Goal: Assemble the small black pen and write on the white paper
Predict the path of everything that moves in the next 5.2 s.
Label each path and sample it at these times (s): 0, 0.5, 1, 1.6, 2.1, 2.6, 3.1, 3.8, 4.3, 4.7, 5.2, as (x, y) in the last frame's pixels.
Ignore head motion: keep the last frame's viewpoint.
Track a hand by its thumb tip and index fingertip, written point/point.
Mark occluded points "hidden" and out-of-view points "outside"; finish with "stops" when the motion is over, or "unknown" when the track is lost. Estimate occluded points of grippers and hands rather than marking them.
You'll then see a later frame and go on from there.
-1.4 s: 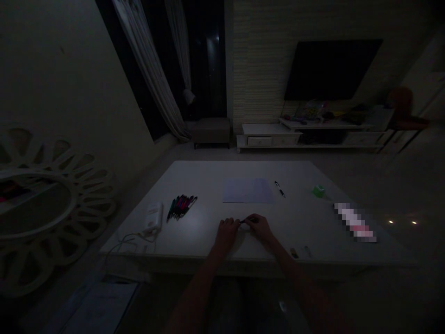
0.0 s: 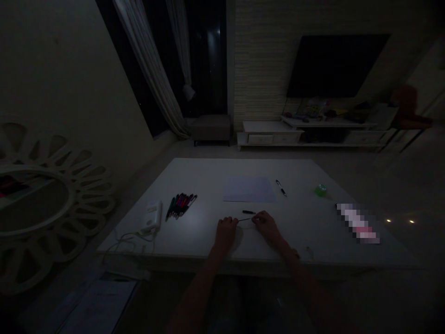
thin pen ink refill: (244, 220) (244, 219) (254, 220) (250, 219) (250, 219) (250, 219) (250, 220) (248, 220) (246, 220) (246, 219) (236, 212)
left hand: (233, 227)/(237, 223) (233, 227)/(236, 224) (235, 227)/(237, 225) (234, 228)/(242, 219) (198, 228)/(199, 219) (226, 227)/(226, 220) (235, 220)/(237, 218) (236, 223)/(239, 220) (241, 226)/(244, 220) (241, 226)/(244, 221) (231, 218)/(234, 217)
right hand: (252, 219)/(252, 220) (253, 215)/(252, 215) (262, 221)/(260, 222) (270, 227)/(268, 220) (295, 231)/(295, 221) (275, 227)/(274, 222) (256, 221)/(256, 221) (255, 222)/(255, 221) (248, 221)/(246, 218) (246, 219)/(246, 217) (252, 219)/(251, 212)

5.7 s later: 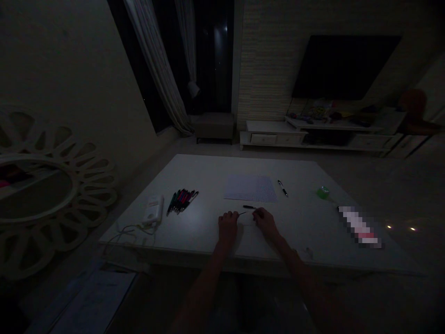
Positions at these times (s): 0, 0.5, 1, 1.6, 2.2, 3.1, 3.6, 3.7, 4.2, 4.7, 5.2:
black and white pen (barrel): (237, 215) (241, 218) (239, 216) (238, 215) (243, 217) stops
black pen grip section: (248, 207) (248, 207) (248, 207) (253, 213) (247, 216) hidden hidden hidden hidden hidden hidden
right hand: (254, 213)/(253, 214) (246, 217)/(246, 219) (253, 208)/(253, 206) (257, 214)/(256, 213) (246, 213)/(249, 221) (249, 214)/(252, 224) stops

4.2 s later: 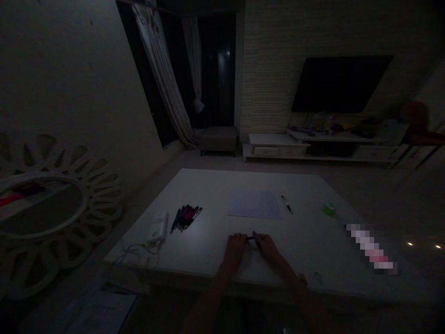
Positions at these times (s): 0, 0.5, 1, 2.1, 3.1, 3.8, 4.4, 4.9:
black and white pen (barrel): (249, 238) (250, 238) (250, 238) (251, 238) (282, 202) (273, 192) (264, 194) (267, 199)
left hand: (244, 243)/(247, 240) (244, 243)/(247, 241) (246, 242)/(248, 241) (245, 243)/(248, 241) (239, 231)/(241, 223) (239, 220)/(238, 213) unknown
right hand: (253, 233)/(256, 245) (253, 234)/(256, 245) (254, 233)/(256, 244) (252, 234)/(254, 244) (283, 201)/(280, 210) (283, 185)/(274, 194) (262, 187)/(257, 194) (259, 198)/(258, 200)

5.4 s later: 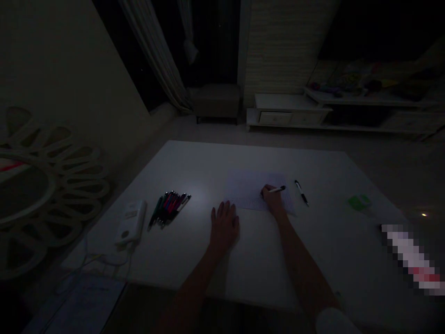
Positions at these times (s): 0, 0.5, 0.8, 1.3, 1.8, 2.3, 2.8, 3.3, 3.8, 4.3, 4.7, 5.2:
black and white pen (barrel): (275, 190) (280, 185) (266, 182) (278, 185) (273, 181) (275, 190) (273, 189) (276, 181) (266, 183) (311, 189) (300, 188) (300, 191)
right hand: (263, 188)/(262, 193) (273, 178)/(271, 182) (269, 172)/(263, 182) (295, 170)/(287, 182) (271, 175)/(267, 182) (265, 189)/(263, 192) (263, 190)/(262, 194) (269, 182)/(274, 176) (263, 187)/(267, 177) (311, 196)/(312, 195) (307, 196)/(305, 191) (310, 209)/(316, 200)

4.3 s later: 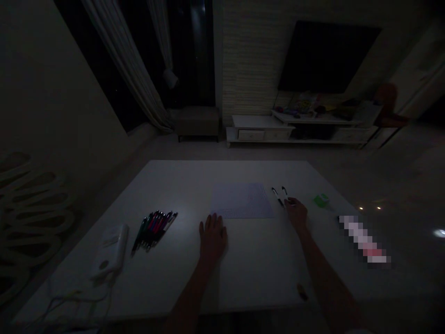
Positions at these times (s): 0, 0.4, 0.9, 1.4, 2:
left hand: (223, 229)/(221, 218) (223, 230)/(222, 218) (221, 233)/(220, 222) (161, 241)/(162, 232) (167, 236)/(167, 236)
right hand: (285, 200)/(287, 200) (283, 201)/(282, 197) (286, 212)/(291, 204) (297, 251)/(305, 234) (295, 244)/(304, 230)

